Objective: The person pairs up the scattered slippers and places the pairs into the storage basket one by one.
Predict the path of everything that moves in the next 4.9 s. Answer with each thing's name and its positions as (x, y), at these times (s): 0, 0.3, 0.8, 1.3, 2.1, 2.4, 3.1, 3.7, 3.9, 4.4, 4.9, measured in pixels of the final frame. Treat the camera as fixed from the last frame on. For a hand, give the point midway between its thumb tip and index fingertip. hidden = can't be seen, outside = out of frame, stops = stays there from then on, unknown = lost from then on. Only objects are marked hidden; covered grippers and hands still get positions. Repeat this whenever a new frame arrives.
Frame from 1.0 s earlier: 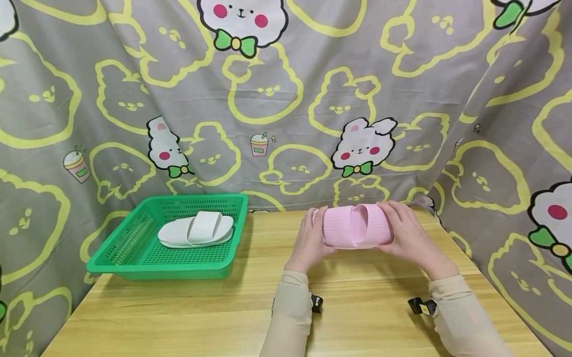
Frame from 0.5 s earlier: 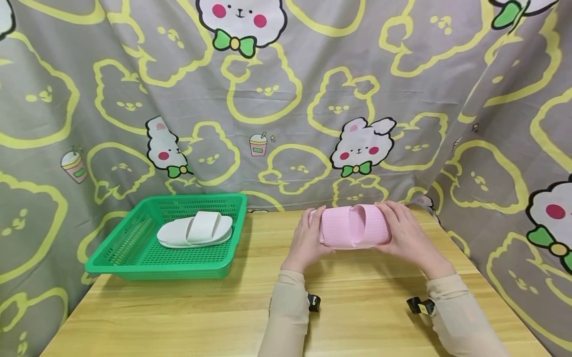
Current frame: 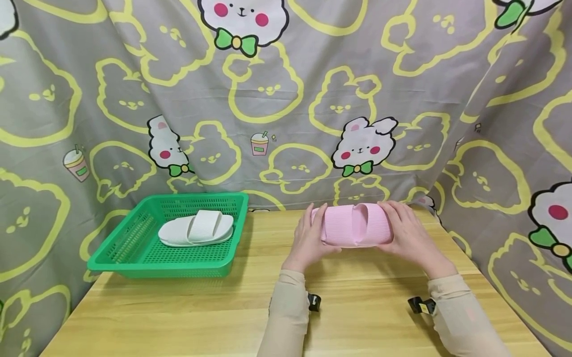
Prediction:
pair of pink slippers: (356, 225) (357, 224) (356, 224) (355, 225) (352, 227) (352, 227) (351, 229) (350, 228) (349, 229) (344, 230) (335, 222)
left hand: (335, 228) (335, 222) (330, 220) (318, 225) (289, 232) (272, 233) (232, 239) (200, 245) (189, 248) (171, 256) (172, 267)

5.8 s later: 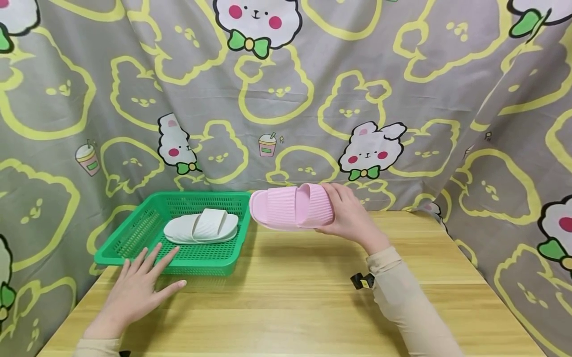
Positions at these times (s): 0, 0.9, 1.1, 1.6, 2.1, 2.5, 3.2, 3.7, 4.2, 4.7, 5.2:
pair of pink slippers: (295, 207) (246, 197) (236, 197) (221, 198) (213, 203) (206, 209) (200, 216) (197, 221) (195, 225) (191, 228) (191, 232)
right hand: (319, 208) (269, 198) (260, 197) (243, 198) (234, 202) (227, 205) (220, 212) (215, 217) (212, 220) (208, 224) (208, 228)

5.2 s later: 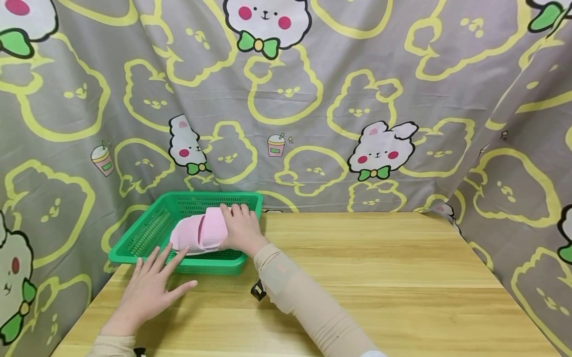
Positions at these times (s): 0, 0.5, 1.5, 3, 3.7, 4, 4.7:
pair of pink slippers: (201, 231) (200, 235) (198, 244) stops
right hand: (217, 227) (216, 231) (212, 239) (206, 243) (206, 246) (207, 246) (207, 233)

